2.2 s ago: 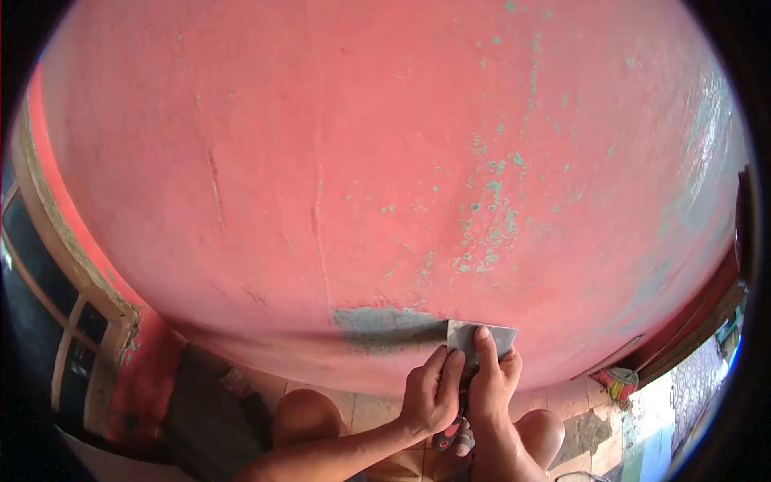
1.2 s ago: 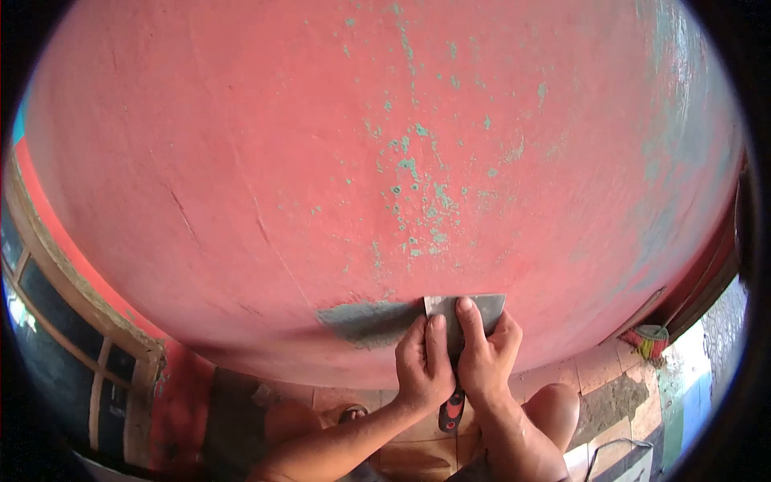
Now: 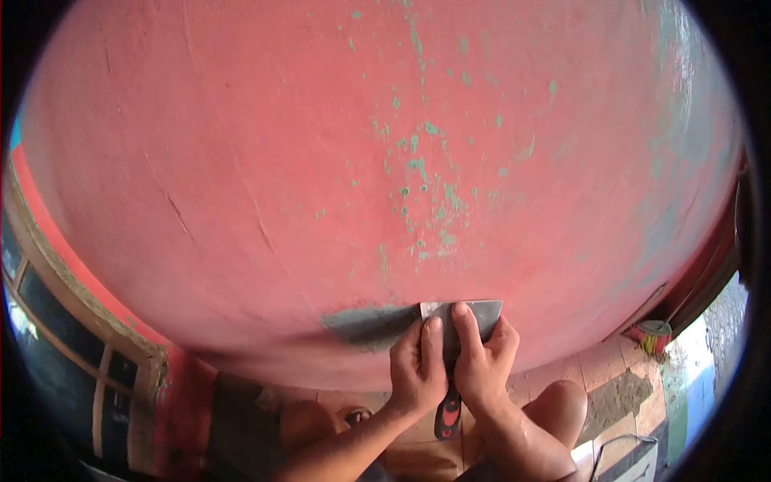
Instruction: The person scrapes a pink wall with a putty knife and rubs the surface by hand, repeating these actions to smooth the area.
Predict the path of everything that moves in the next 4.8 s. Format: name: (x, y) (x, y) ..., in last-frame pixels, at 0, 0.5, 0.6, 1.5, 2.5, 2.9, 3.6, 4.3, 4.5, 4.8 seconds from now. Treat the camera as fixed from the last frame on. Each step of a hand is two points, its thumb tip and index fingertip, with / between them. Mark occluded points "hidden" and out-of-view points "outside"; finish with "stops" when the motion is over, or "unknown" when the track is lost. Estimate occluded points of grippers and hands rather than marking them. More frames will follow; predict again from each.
putty knife with red and black handle: (454, 355) (458, 356) (457, 358) (464, 364) (459, 369) (448, 363) (447, 369) (453, 355) (449, 357) (445, 364)
left hand: (433, 325)/(442, 338) (436, 319)/(450, 330) (438, 324)/(451, 332) (447, 320)/(460, 333) (443, 322)/(451, 341) (427, 322)/(436, 344) (431, 325)/(438, 341) (433, 318)/(440, 336) (428, 313)/(436, 335) (424, 318)/(435, 340)

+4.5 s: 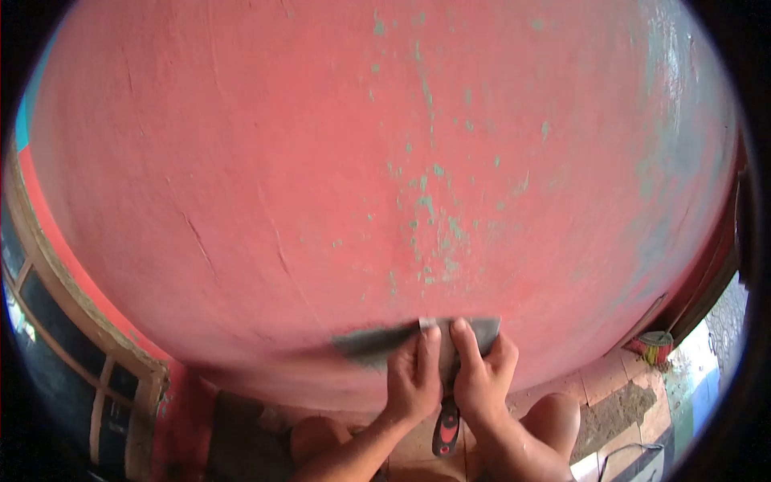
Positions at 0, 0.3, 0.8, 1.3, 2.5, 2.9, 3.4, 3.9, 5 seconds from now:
putty knife with red and black handle: (452, 372) (449, 379) (444, 375) (439, 376) (577, 364) (588, 372) (559, 379) (545, 370) (527, 366)
left hand: (432, 332)/(439, 353) (428, 337)/(439, 358) (424, 331)/(432, 353) (424, 341)/(433, 358) (454, 439)/(469, 409) (401, 353)/(402, 320) (355, 384)/(378, 373) (325, 367)/(312, 342) (386, 355)/(376, 317)
right hand: (462, 325)/(457, 333) (459, 331)/(454, 338) (455, 325)/(450, 331) (452, 335)/(447, 342) (603, 323)/(590, 327) (613, 327)/(602, 330) (576, 334)/(569, 338) (565, 330)/(555, 334) (547, 326)/(539, 333)

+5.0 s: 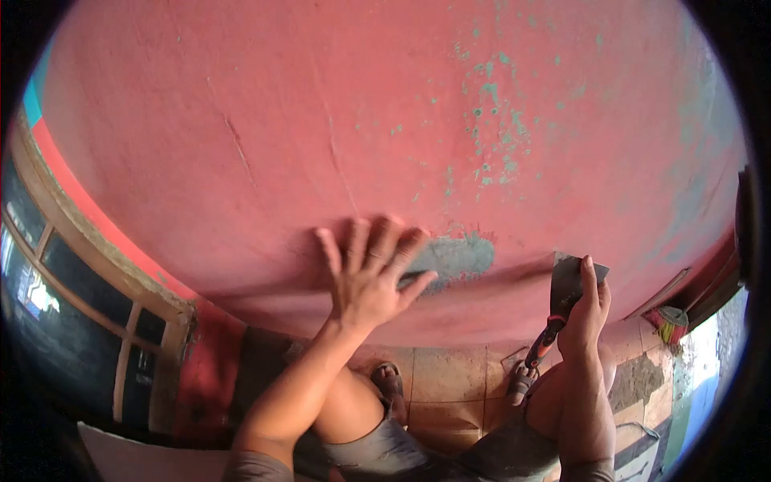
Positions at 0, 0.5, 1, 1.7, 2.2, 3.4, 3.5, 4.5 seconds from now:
putty knife with red and black handle: (567, 301) (570, 308) (566, 311) (511, 318) (509, 311) (518, 310) stops
left hand: (428, 275)/(423, 228) (451, 279)/(464, 247) (491, 336)/(506, 294) (497, 302)/(496, 315) (499, 293)/(499, 298) (505, 281)/(505, 290) (506, 279)/(507, 287) (507, 277)/(506, 280)
right hand: (590, 260)/(580, 267) (594, 261)/(584, 271) (592, 272)/(584, 274) (541, 275)/(528, 276) (526, 268)/(510, 278) (533, 264)/(521, 278) stops

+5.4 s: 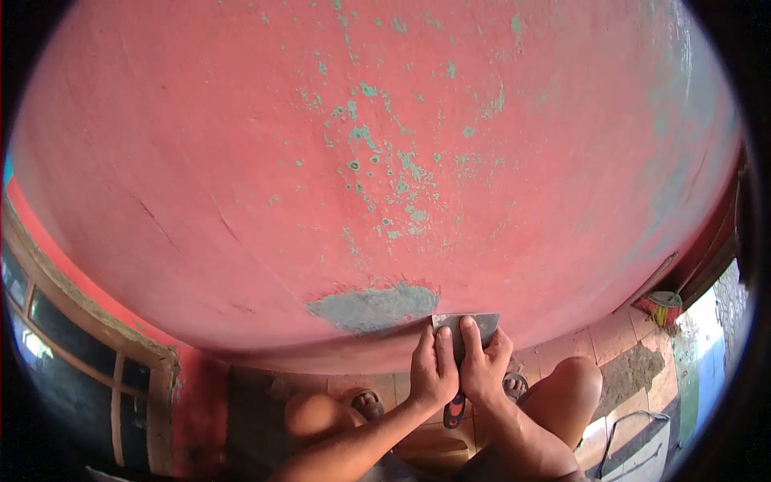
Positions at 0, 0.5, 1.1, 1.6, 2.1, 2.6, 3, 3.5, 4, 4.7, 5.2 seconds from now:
putty knife with red and black handle: (460, 360) (465, 359) (465, 358) (466, 349) (469, 353) (468, 350) (467, 357) (467, 352) stops
left hand: (444, 331)/(451, 328) (452, 334)/(457, 337) (454, 341)/(464, 350) (458, 338)/(463, 347) (461, 336)/(462, 328) (460, 330)/(459, 323) (464, 333)/(463, 328) (459, 335)/(461, 330) (465, 348)/(457, 320) (456, 336)/(461, 324) (459, 334)/(458, 321)
right hand: (469, 319)/(462, 329) (473, 318)/(468, 327) (474, 318)/(467, 329) (476, 318)/(469, 330) (476, 315)/(469, 325) (477, 306)/(470, 316) (478, 317)/(471, 328) (477, 312)/(471, 324) (481, 320)/(469, 330) (466, 315)/(462, 329) (471, 309)/(468, 321)

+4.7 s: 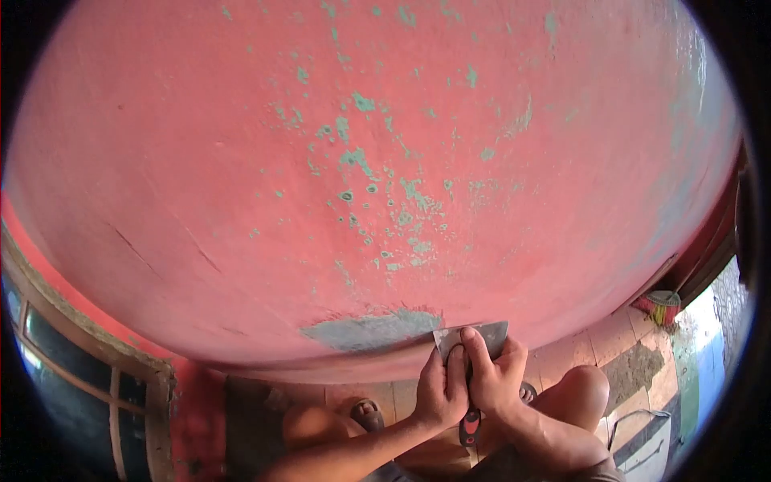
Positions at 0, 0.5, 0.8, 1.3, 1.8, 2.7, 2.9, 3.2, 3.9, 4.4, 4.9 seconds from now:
left hand: (459, 354)/(463, 340) (461, 352)/(460, 338) (463, 347)/(465, 337) (463, 351)/(466, 342) (470, 350)/(471, 340) (463, 355)/(463, 345) (470, 345)/(471, 336) (466, 350)/(468, 340) (472, 350)/(467, 337) (465, 353)/(473, 359) (465, 348)/(474, 356)
right hand: (470, 334)/(466, 347) (475, 328)/(471, 339) (475, 322)/(472, 335) (476, 326)/(469, 337) (480, 324)/(475, 337) (477, 331)/(473, 343) (483, 324)/(478, 337) (479, 328)/(473, 342) (484, 323)/(480, 338) (480, 325)/(474, 339) (480, 317)/(478, 333)

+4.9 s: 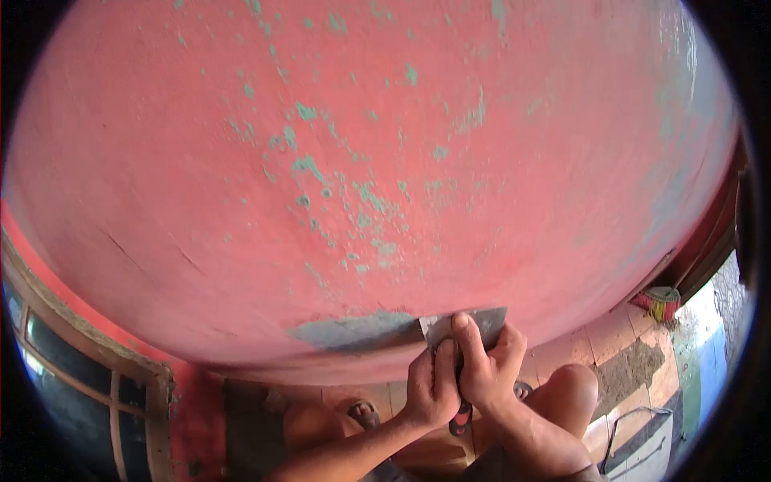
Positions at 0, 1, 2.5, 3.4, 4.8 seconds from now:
putty knife with red and black handle: (461, 361) (466, 369) (475, 370) (574, 364) (558, 360)
left hand: (450, 350)/(460, 357) (456, 344)/(468, 355) (462, 346)/(475, 361) (471, 357)/(458, 315) (417, 362)/(415, 360)
right hand: (462, 318)/(461, 334) (471, 321)/(465, 336) (478, 325)/(472, 338) (601, 305)/(583, 312) (582, 305)/(568, 311)

